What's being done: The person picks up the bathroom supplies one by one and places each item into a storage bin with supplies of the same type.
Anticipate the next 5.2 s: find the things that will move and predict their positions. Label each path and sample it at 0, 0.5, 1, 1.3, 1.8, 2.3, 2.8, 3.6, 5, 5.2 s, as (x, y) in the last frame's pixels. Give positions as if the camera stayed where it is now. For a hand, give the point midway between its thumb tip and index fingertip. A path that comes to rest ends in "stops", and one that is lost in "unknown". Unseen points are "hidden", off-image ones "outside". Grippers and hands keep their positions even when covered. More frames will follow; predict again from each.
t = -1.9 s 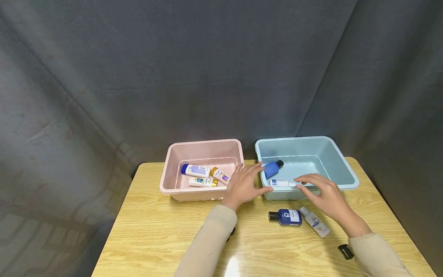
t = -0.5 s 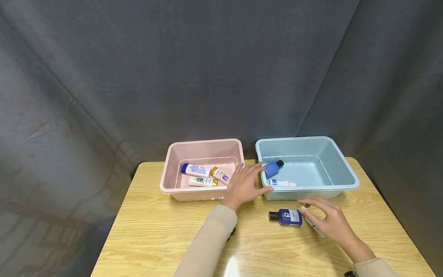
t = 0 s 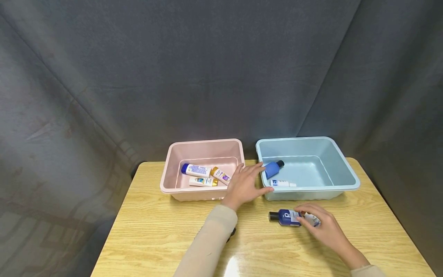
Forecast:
right hand: (300, 218) (296, 222) (295, 221) (292, 218) (287, 219) (287, 219) (287, 220) (289, 220) (294, 221) (295, 221)

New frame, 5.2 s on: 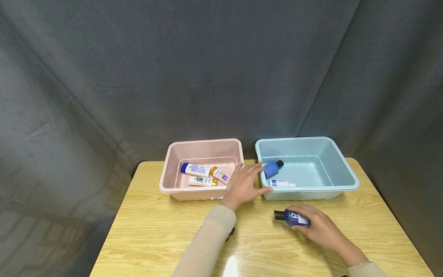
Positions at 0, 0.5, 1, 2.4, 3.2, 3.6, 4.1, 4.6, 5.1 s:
dark blue bottle with black cap and white label: (293, 219) (295, 217) (298, 213) (302, 203) (300, 195) (301, 188) (301, 183) (304, 181) (306, 177)
right hand: (294, 221) (295, 220) (299, 217) (304, 207) (300, 198) (299, 191) (302, 187) (307, 184) (308, 179)

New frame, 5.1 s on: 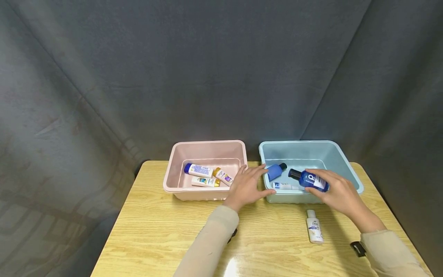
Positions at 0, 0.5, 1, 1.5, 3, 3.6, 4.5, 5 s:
dark blue bottle with black cap and white label: (310, 180) (309, 175) (306, 171) (303, 170) (298, 173) (298, 174) (300, 180) (300, 180)
right hand: (312, 182) (311, 177) (308, 173) (304, 171) (301, 175) (300, 177) (304, 171) (310, 169)

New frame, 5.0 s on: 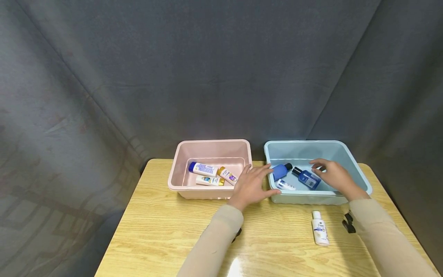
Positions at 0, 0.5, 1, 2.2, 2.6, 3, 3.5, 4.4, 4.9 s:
right hand: (316, 169) (321, 168) (328, 177) (340, 196) (341, 205) (340, 212) (340, 216) (331, 224) (327, 226)

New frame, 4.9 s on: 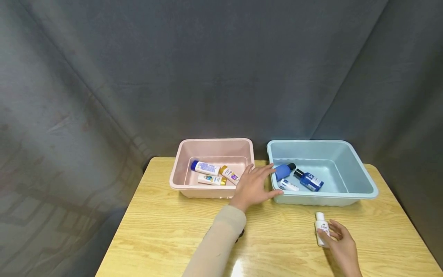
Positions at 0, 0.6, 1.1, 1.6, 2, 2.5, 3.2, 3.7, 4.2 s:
small white lotion bottle with white cap: (322, 229) (323, 229) (324, 230) (326, 225) (335, 224) (354, 223) (367, 215) (365, 201) (361, 189)
right hand: (331, 228) (329, 230) (331, 230) (334, 226) (343, 224) (363, 224) (375, 215) (373, 201) (369, 188)

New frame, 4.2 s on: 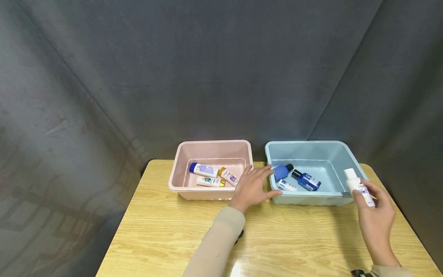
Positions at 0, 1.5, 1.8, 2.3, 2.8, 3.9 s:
small white lotion bottle with white cap: (359, 188) (348, 165) (344, 162) (343, 165) (340, 168) (326, 187)
right hand: (366, 186) (357, 164) (351, 161) (349, 164) (345, 167) unknown

